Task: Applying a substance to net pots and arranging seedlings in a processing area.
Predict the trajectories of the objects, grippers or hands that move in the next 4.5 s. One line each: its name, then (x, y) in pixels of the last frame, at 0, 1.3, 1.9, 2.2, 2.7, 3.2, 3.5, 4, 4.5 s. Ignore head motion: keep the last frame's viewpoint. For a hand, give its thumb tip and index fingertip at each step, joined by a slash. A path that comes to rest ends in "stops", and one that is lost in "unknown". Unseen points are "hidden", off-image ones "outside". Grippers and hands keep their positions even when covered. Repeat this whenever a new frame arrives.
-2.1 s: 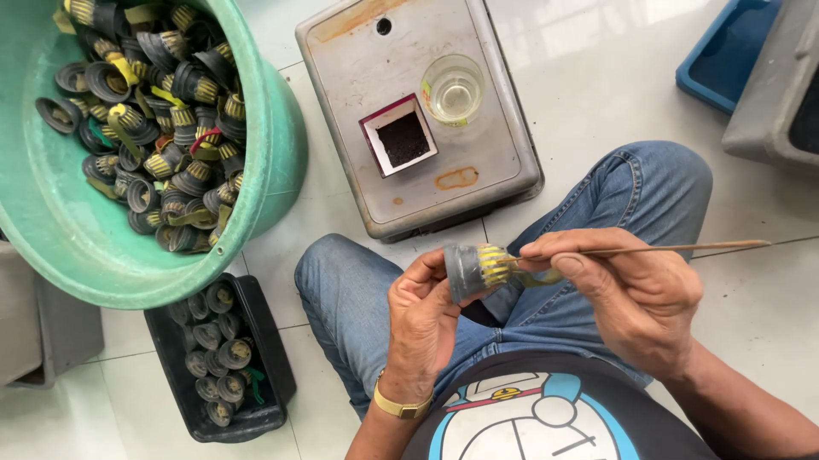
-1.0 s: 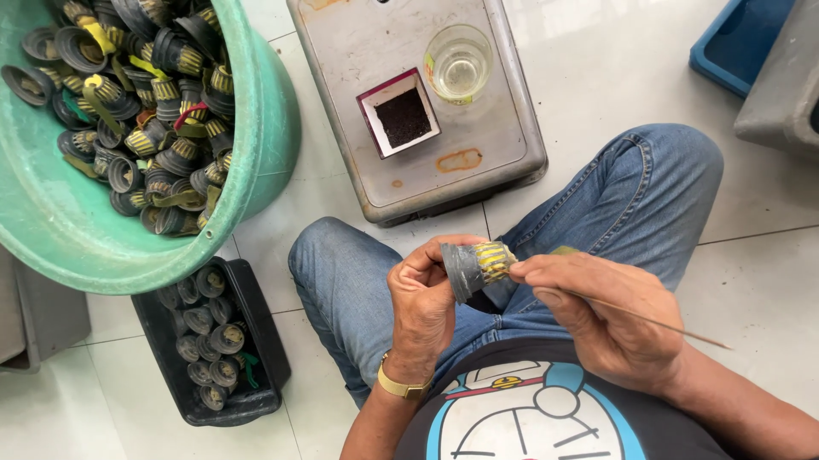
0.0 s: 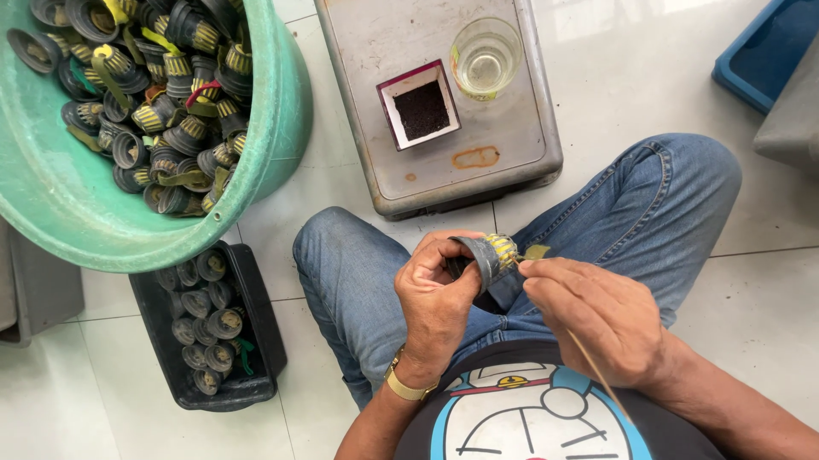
gray net pot with yellow wick: (485, 258) (489, 260) (486, 251) (487, 250) (493, 282) (505, 262) (515, 265) (510, 259) (492, 285)
thin wooden stick: (580, 348) (601, 327) (625, 320) (599, 336) (661, 275) (615, 237) (595, 220) (610, 248) hidden
left hand: (484, 259)/(481, 257) (485, 262)/(483, 258) (476, 248)/(475, 239) (478, 248)/(476, 238) (501, 297)/(494, 288) (505, 270)/(507, 258) (518, 267)/(512, 242) (493, 271)/(496, 233) (503, 288)/(504, 248)
right hand: (535, 289)/(539, 280) (545, 286)/(550, 270) (556, 282)/(560, 266) (548, 290)/(555, 277) (590, 282)/(573, 273) (569, 281)/(559, 273) (558, 260)/(541, 260) (555, 269)/(549, 258) (544, 311)/(545, 288)

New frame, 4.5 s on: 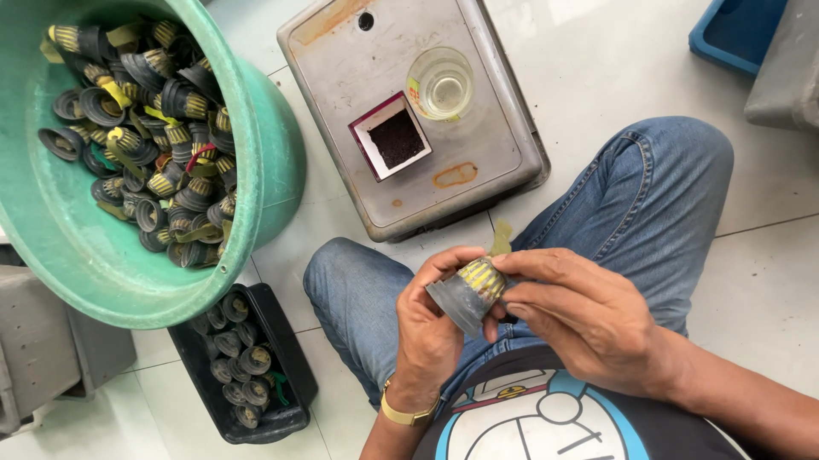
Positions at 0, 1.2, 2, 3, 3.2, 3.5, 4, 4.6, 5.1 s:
gray net pot with yellow wick: (467, 291) (479, 270) (469, 279) (486, 281) (487, 284) (493, 292) (482, 283) (488, 291) (487, 295)
thin wooden stick: hidden (623, 225) (624, 335) (580, 357) (570, 370) (579, 364) (602, 361) (580, 358) (610, 368)
left hand: (479, 293)/(480, 251) (474, 266)/(476, 235) (467, 269)/(484, 247) (494, 282)/(492, 247) (496, 289)/(489, 251) (502, 299)/(493, 255) (492, 287)/(486, 247) (497, 296)/(486, 253) (496, 302)/(484, 251)
right hand: (518, 310)/(512, 288) (572, 238)/(561, 237) (543, 308)/(544, 284) (555, 315)/(551, 298) (551, 325)/(541, 295) (547, 297)/(543, 280) (549, 308)/(559, 295) (543, 308)/(544, 293) (551, 316)/(559, 301)

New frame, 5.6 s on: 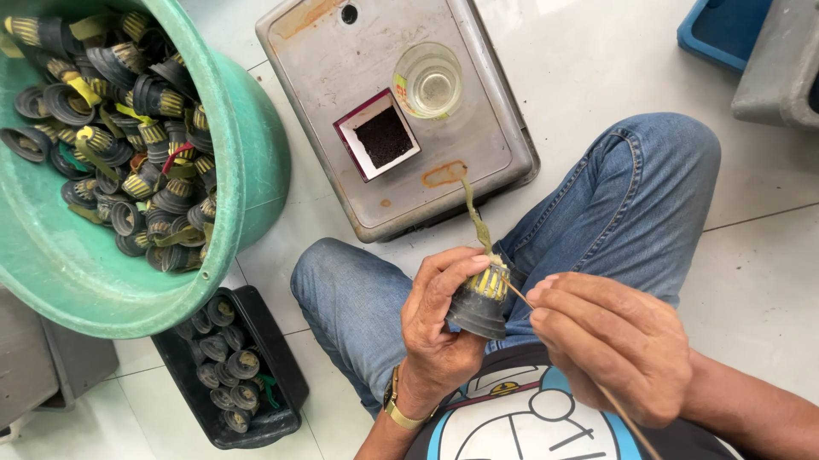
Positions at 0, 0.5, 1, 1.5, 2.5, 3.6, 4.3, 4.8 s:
gray net pot with yellow wick: (481, 300) (485, 289) (491, 291) (491, 297) (494, 289) (494, 286) (491, 305) (490, 306)
thin wooden stick: (591, 377) (597, 373) (589, 369) (564, 296) (650, 353) (663, 311) (655, 363) (679, 378)
left hand: (497, 305)/(484, 258) (495, 302)/(480, 248) (489, 306)/(493, 254) (503, 311)/(495, 259) (501, 299)/(491, 244) (490, 295)/(491, 242) (472, 308)/(477, 283) (473, 298)/(484, 290)
right hand: (542, 315)/(546, 303) (544, 325)/(551, 311) (536, 304)/(539, 293) (540, 292)/(546, 275) (543, 294)/(548, 279) (556, 282)/(554, 269) (545, 317)/(548, 297) (559, 321)/(560, 305)

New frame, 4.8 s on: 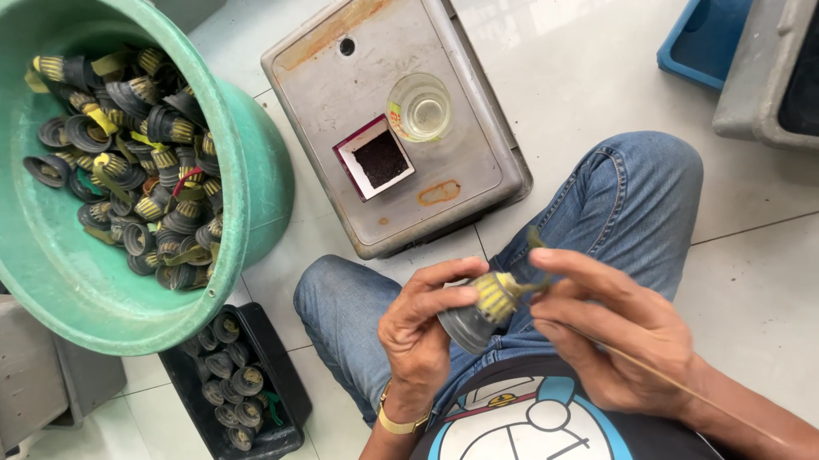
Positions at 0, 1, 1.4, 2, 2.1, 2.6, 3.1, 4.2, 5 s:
gray net pot with yellow wick: (479, 310) (441, 266) (468, 296) (481, 304) (490, 304) (506, 307) (502, 299) (497, 311) (503, 316)
thin wooden stick: (658, 373) (578, 290) (648, 340) (590, 335) (585, 332) (590, 330) (599, 310) (603, 322) (619, 321)
left hand: (463, 304)/(471, 295) (465, 286)/(414, 227) (478, 304)/(435, 265) (479, 325)/(462, 267) (485, 326)/(471, 271) (501, 330)/(492, 276) (495, 329)/(489, 270) (488, 343)/(485, 270) (497, 343)/(503, 282)
right hand: (544, 323)/(544, 307) (508, 291)/(505, 276) (563, 309)/(563, 291) (503, 312)/(498, 292) (503, 305)/(500, 289) (511, 302)/(510, 290) (521, 308)/(521, 294) (519, 317)/(512, 298) (533, 311)/(522, 294)

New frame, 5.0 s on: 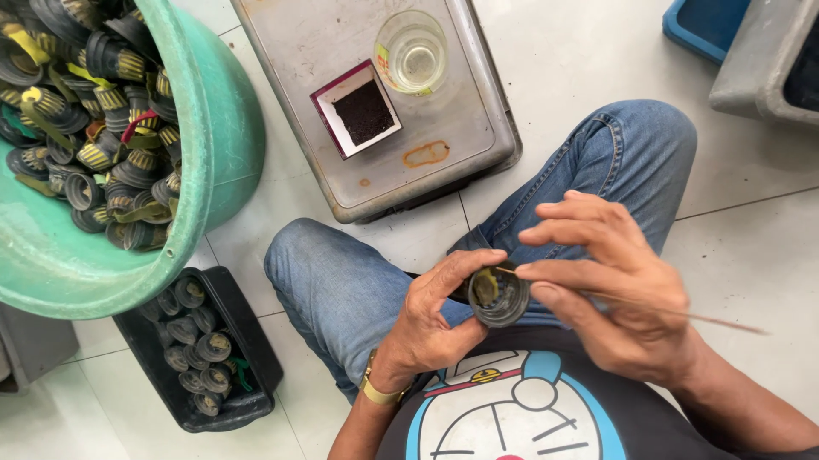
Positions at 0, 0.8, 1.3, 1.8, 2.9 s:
thin wooden stick: (631, 303) (621, 335) (601, 325) (601, 324) (593, 295)
right hand: (538, 289)/(528, 270) (523, 315)/(522, 300) (512, 306)/(513, 294) (512, 301)/(512, 292) (518, 288)/(518, 278)

